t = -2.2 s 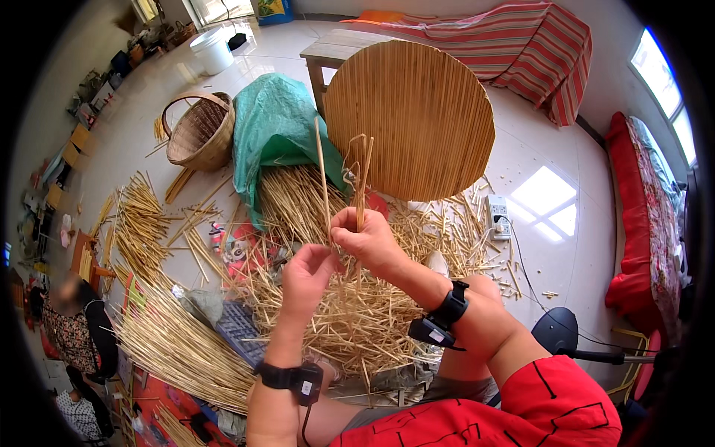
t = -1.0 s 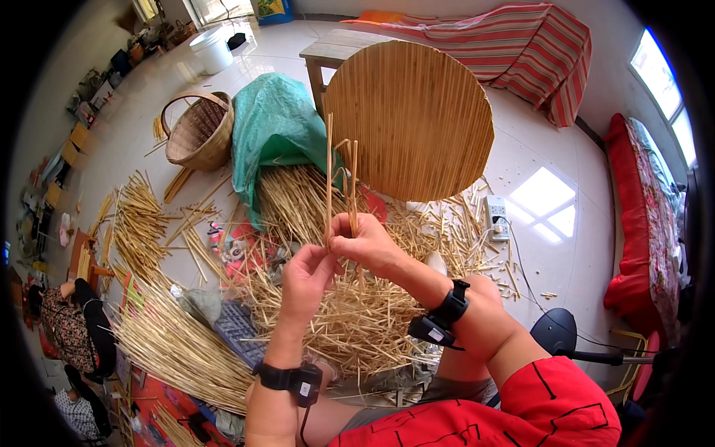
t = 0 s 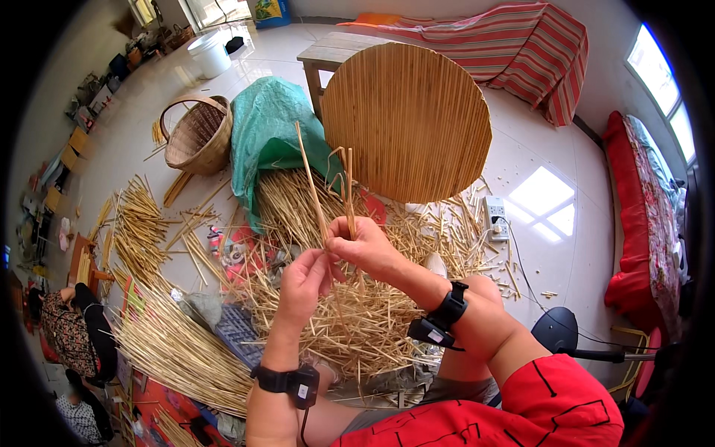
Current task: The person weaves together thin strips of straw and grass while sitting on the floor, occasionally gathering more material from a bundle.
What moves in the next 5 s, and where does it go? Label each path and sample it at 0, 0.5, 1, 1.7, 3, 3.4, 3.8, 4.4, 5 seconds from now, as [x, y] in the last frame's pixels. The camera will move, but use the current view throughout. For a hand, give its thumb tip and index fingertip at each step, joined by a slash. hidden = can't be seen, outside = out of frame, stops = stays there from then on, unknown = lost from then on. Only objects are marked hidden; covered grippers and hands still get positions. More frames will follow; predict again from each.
thin straw stalk: [312, 188] [234, 191] [196, 208] [251, 196] [264, 202] [214, 214] [333, 190] [244, 200] [227, 210]
long straw stalk with leaf sheath: [350, 207] [300, 238] [349, 217] [315, 211] [405, 162] [441, 153] [410, 138] [275, 202] [253, 213]
left hand: [325, 254]/[336, 258] [264, 237]/[276, 237] [221, 245]/[231, 243] [315, 251]/[323, 251] [302, 252]/[306, 258] [271, 245]/[277, 244] [357, 283]/[361, 271] [304, 245]/[306, 250] [280, 240]/[284, 246]
right hand: [329, 245]/[332, 248] [329, 278]/[326, 277] [331, 227]/[311, 249] [324, 243]/[320, 241] [392, 169]/[390, 174] [449, 145]/[448, 144] [403, 158]/[401, 159] [337, 225]/[334, 226] [313, 271]/[316, 276]

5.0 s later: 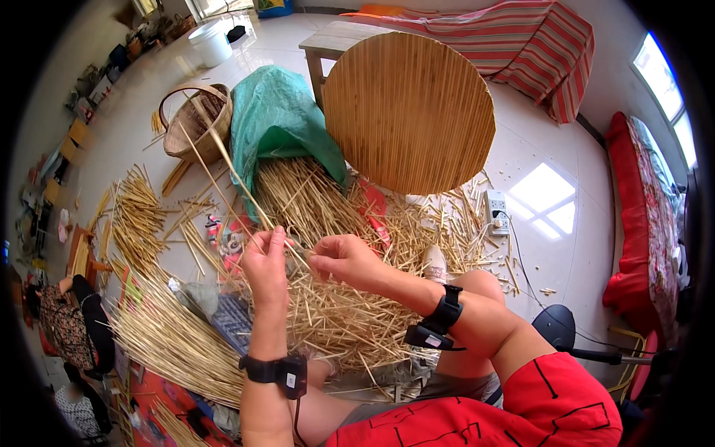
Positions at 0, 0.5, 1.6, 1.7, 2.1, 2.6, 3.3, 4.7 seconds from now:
thin straw stalk: [225, 198] [227, 195] [220, 197] [219, 199] [212, 194] [292, 172] [287, 183] [271, 186]
long straw stalk with leaf sheath: [251, 201] [259, 202] [262, 201] [262, 203] [259, 203] [321, 180] [334, 181] [319, 175]
left hand: [279, 229]/[282, 235] [288, 231]/[288, 238] [278, 231]/[285, 229] [278, 230]/[286, 227] [273, 232]/[284, 228] [332, 252]/[339, 253] [338, 252]/[337, 254] [333, 253]/[349, 256]
right hand: [312, 261]/[314, 267] [316, 266]/[317, 267] [312, 275]/[314, 280] [312, 273]/[314, 280] [349, 300]/[354, 294] [331, 221]/[327, 225] [339, 227]/[337, 230] [332, 227]/[341, 234]

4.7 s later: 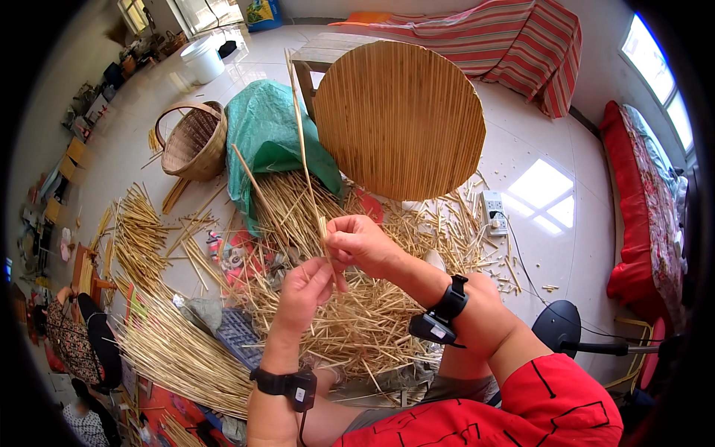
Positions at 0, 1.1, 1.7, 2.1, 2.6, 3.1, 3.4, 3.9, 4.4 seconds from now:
thin straw stalk: [265, 203] [225, 207] [277, 199] [256, 199] [259, 199] [253, 201] [256, 201] [233, 215] [268, 199]
long straw stalk with leaf sheath: [309, 190] [277, 196] [303, 201] [311, 209] [314, 212] [307, 207] [308, 210] [289, 206] [328, 191]
left hand: [328, 264]/[343, 267] [300, 247]/[302, 242] [329, 262]/[338, 259] [323, 257]/[319, 262] [328, 260]/[323, 267] [323, 258]/[325, 263] [323, 259]/[330, 263] [305, 256]/[319, 259] [330, 268]/[337, 271]
right hand: [325, 239]/[334, 245] [315, 266]/[322, 262] [318, 238]/[317, 237] [319, 239]/[320, 242] [324, 242]/[323, 245] [320, 247]/[322, 246] [324, 249]/[326, 249] [369, 284]/[370, 280] [340, 196]/[332, 191]

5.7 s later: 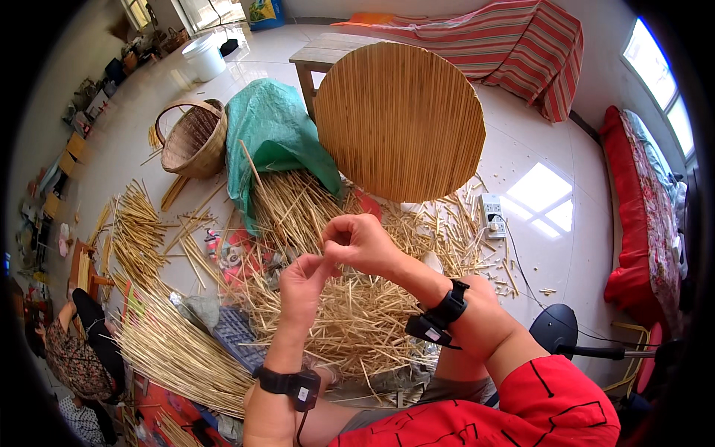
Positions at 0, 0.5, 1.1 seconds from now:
long straw stalk with leaf sheath: [325, 246] [319, 232] [323, 229]

